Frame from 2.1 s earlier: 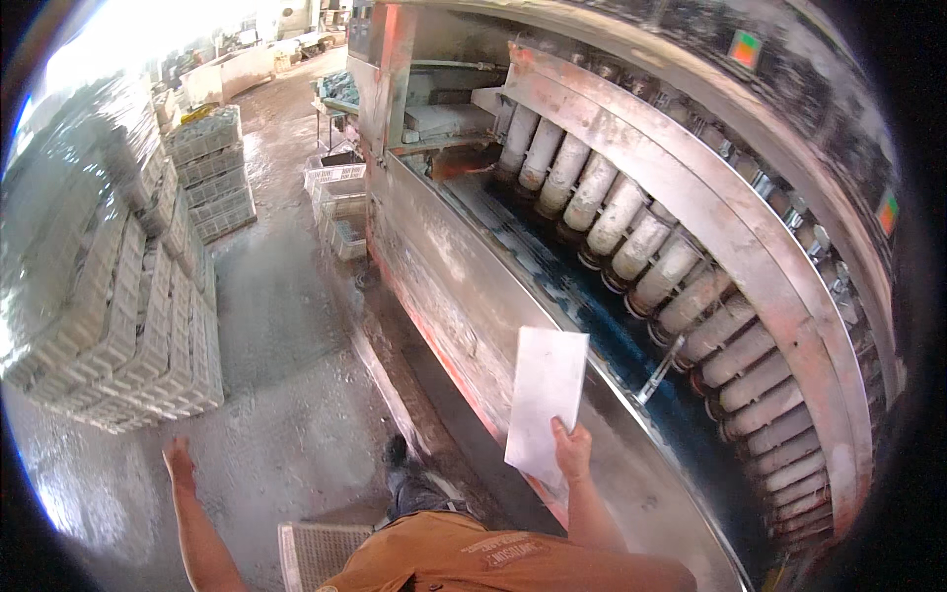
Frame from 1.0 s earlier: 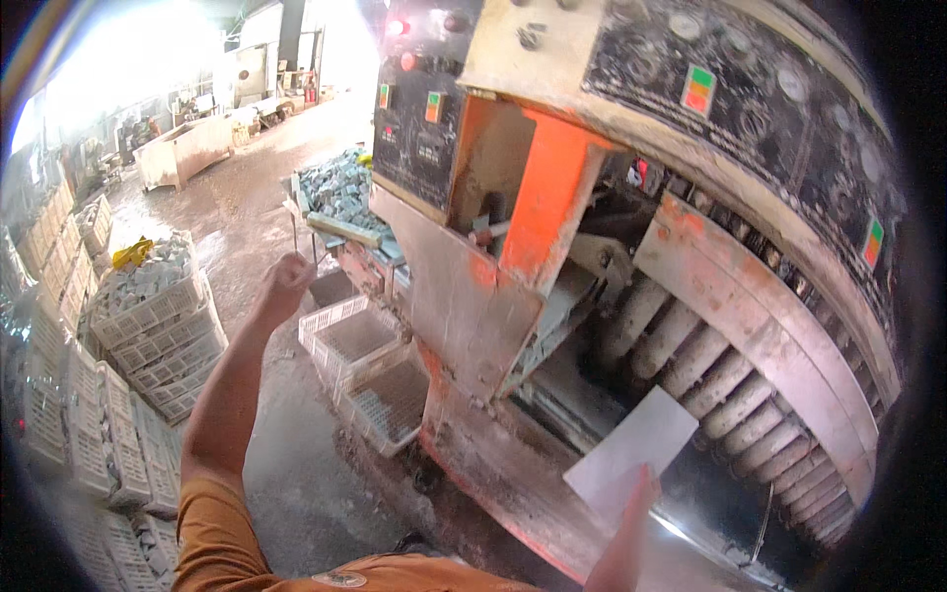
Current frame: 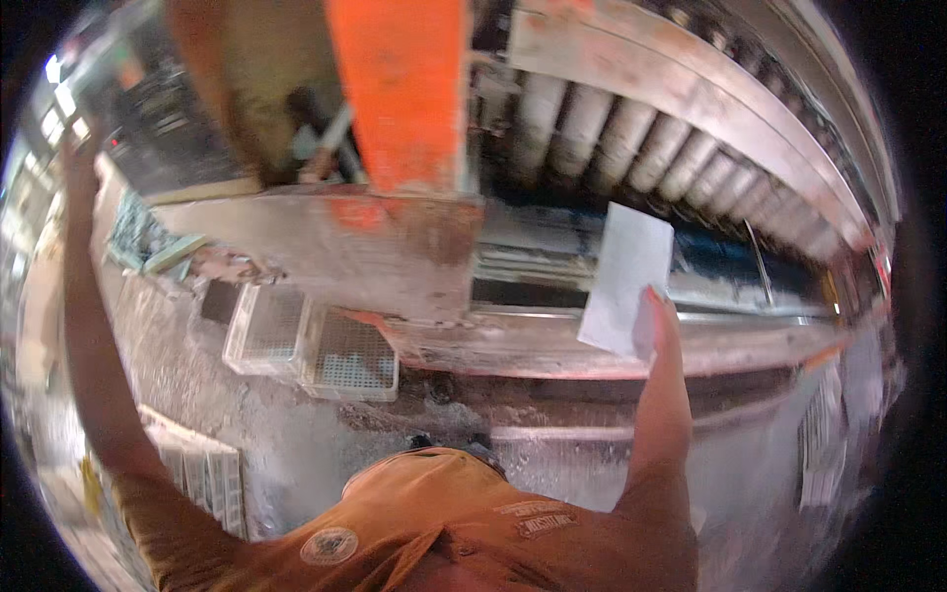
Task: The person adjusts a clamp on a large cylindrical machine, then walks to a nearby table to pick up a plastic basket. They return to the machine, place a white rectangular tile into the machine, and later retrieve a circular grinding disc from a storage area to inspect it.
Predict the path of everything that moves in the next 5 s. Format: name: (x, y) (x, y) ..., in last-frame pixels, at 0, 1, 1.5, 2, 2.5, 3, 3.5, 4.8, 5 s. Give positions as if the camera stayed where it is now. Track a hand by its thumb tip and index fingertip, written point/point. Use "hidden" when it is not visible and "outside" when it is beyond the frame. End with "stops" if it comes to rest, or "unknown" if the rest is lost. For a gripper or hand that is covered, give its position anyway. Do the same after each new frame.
left hand: (73, 154)/(75, 122) (97, 126)/(63, 121) (56, 135)/(49, 135) unknown
right hand: (640, 288)/(638, 290) (645, 287)/(642, 291) (645, 288)/(639, 291) (646, 289)/(644, 289) (656, 294)/(662, 298) (644, 287)/(639, 294) (642, 288)/(637, 296) (659, 276)/(652, 281) (657, 274)/(653, 276)

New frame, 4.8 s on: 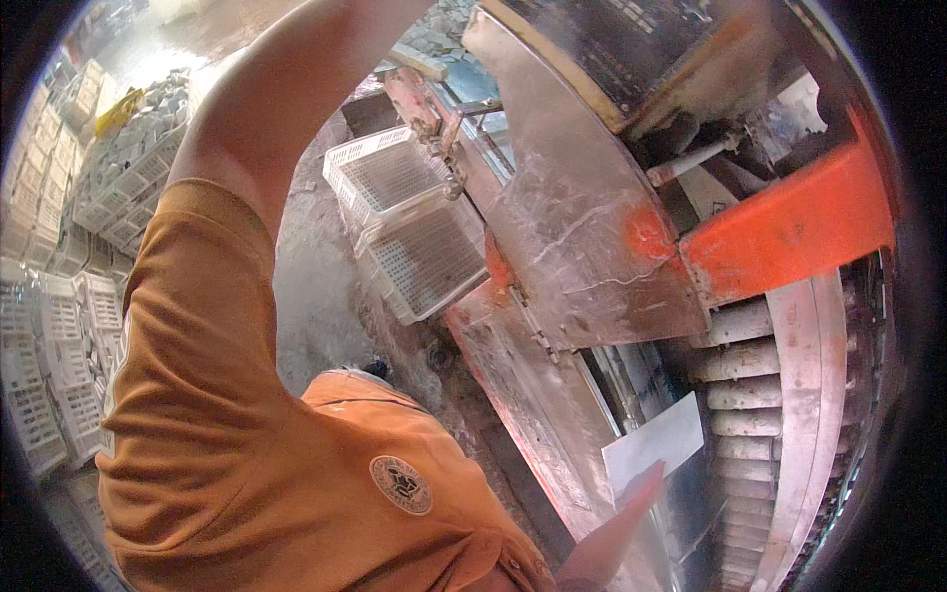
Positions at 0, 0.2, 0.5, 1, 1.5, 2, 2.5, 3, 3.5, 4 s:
white rectangular tile: (654, 448) (658, 450) (652, 448) (646, 443) (647, 443) (645, 444) (648, 445) (644, 444) (643, 446) (650, 417)
left hand: outside outside outside outside outside outside outside outside (583, 432)/(593, 413) (576, 412)/(578, 381)
right hand: (667, 467)/(656, 465) (666, 464)/(659, 462) (663, 464)/(654, 460) (659, 462)/(647, 465) (660, 458)/(646, 458) (658, 460)/(644, 461) (660, 460)/(646, 461) (656, 458)/(642, 460) (654, 464)/(643, 466) (663, 429)/(657, 431)

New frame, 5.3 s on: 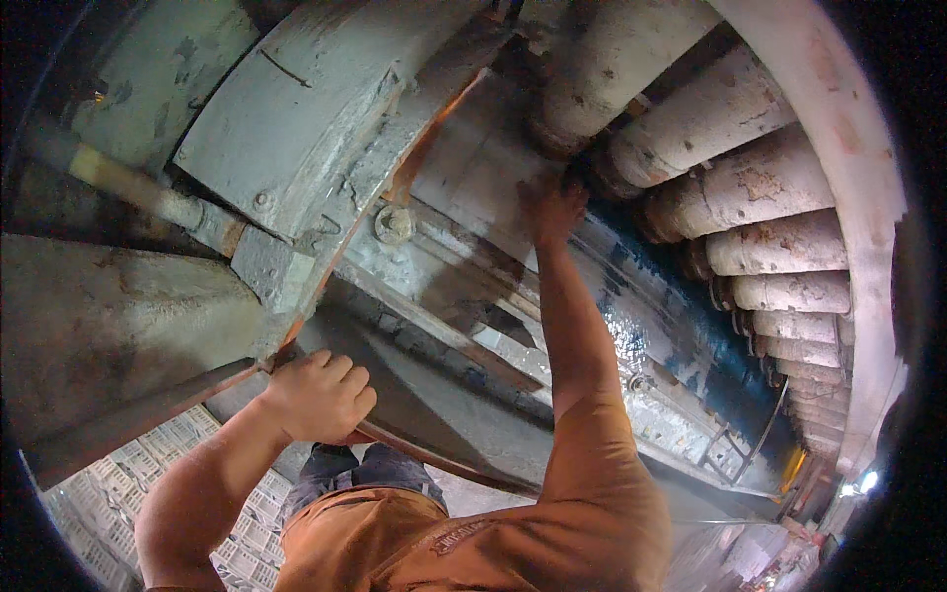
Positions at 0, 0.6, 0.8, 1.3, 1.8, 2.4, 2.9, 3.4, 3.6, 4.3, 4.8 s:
white rectangular tile: (485, 175) (468, 158) (468, 158) (473, 160) (473, 173) hidden hidden (489, 181) (489, 181) (489, 181) hidden
left hand: (369, 421)/(348, 404) (369, 409)/(357, 405) (375, 415)/(354, 414) (359, 415)/(337, 411) (383, 421)/(357, 392) (147, 404)/(138, 394) unknown
right hand: (524, 186)/(562, 172) (490, 162)/(524, 136) (489, 164)/(520, 136) (494, 171)/(523, 147) (498, 212)/(518, 181) (511, 386)/(528, 385) (527, 407)/(539, 403) (517, 417)/(523, 414) (450, 427)/(484, 418) outside/(443, 591) outside

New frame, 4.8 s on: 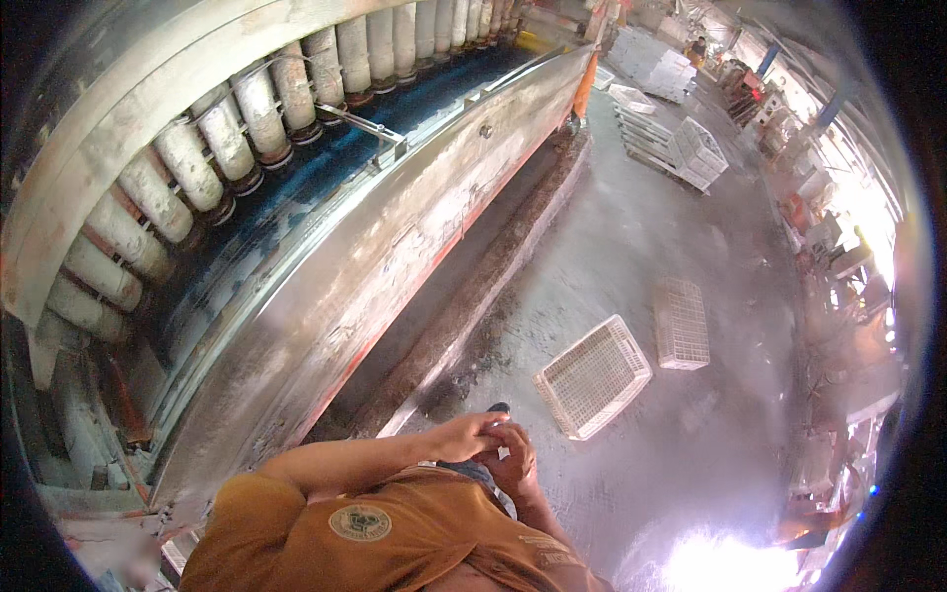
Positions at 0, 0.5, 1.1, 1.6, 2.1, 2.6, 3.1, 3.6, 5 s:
left hand: (494, 443)/(507, 421) (491, 294)/(485, 297) (539, 145)/(531, 142) (523, 81)/(509, 78) (523, 79)/(505, 76) (549, 104)/(533, 100) (662, 285)/(664, 293) (616, 352)/(611, 371) outside
right hand: (473, 457)/(489, 432) (601, 299)/(593, 304) (655, 329)/(656, 336) (668, 241)/(667, 244) (636, 138)/(635, 142) (580, 100)/(579, 104) (582, 146)/(586, 142) (538, 189)/(542, 185) (272, 520)/(275, 520)

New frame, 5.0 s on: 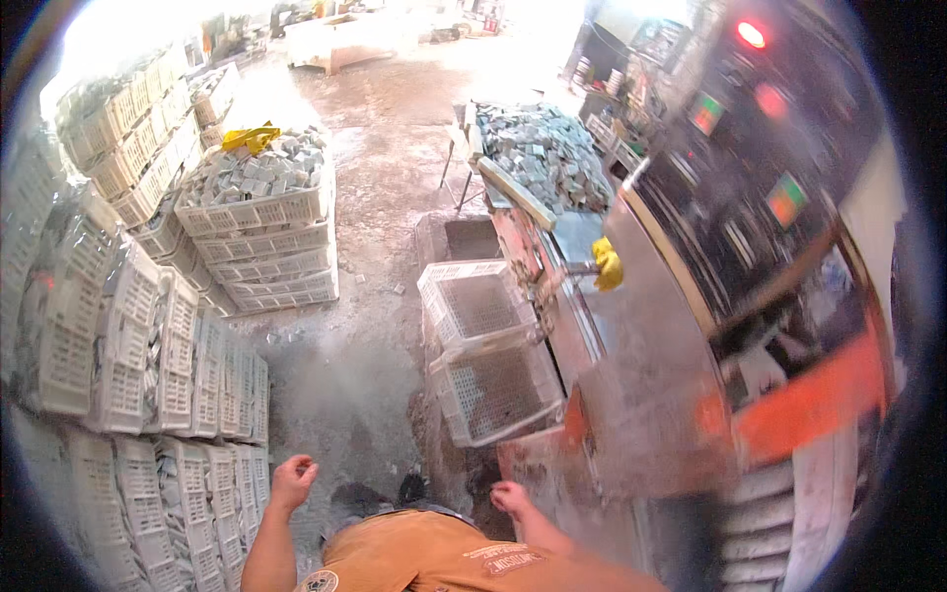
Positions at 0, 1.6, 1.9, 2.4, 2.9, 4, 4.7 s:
left hand: (317, 463)/(312, 458) (376, 72)/(375, 72) (420, 62)/(422, 60) (408, 96)/(405, 97) (507, 91)/(502, 92) (563, 105)/(560, 106) (568, 109)/(564, 111)
right hand: (495, 494)/(493, 494) (413, 111)/(416, 115) (432, 100)/(430, 103) (477, 91)/(476, 94) (512, 103)/(511, 105) (620, 124)/(619, 127) (645, 141)/(645, 142)

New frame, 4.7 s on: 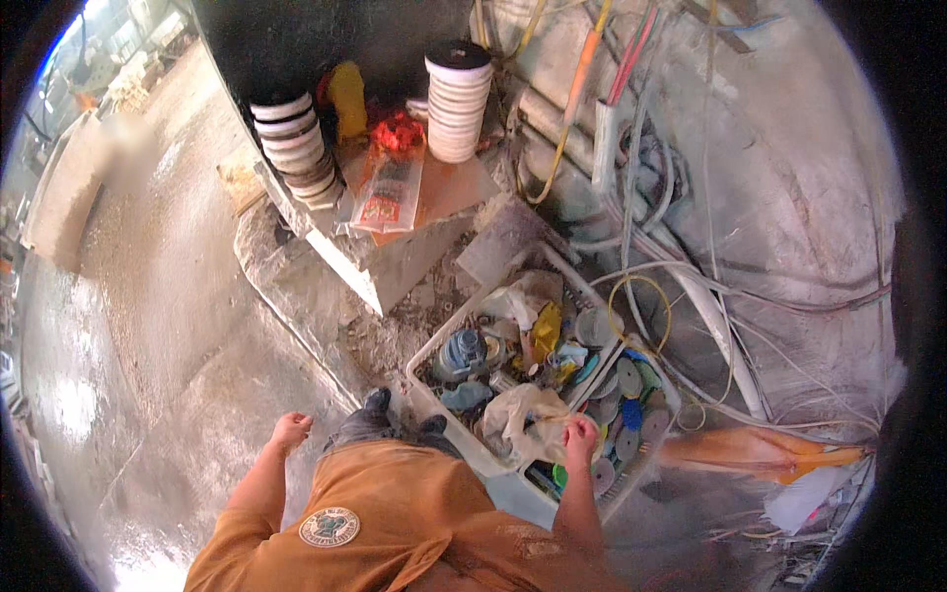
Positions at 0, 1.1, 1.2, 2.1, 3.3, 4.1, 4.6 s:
beige plastic bag: (525, 422) (527, 420) (531, 424) (524, 399) stops
black grinding disc: hidden hidden hidden (439, 98) (447, 300) (442, 431) (448, 389)
white grinding disc: hidden hidden hidden hidden (418, 78) (439, 88) (396, 90)
left hand: (313, 415)/(310, 420) (357, 265)/(352, 264) (374, 221)/(369, 224) (432, 92)/(418, 81) (436, 214)/(443, 219) (449, 119)/(445, 95) (402, 120)/(406, 115)
right hand: (572, 419)/(571, 421) (523, 452)/(527, 444) (529, 460)/(532, 453) (525, 519)/(528, 521) (456, 318)/(465, 308) (442, 447)/(445, 446) (454, 409)/(456, 403)

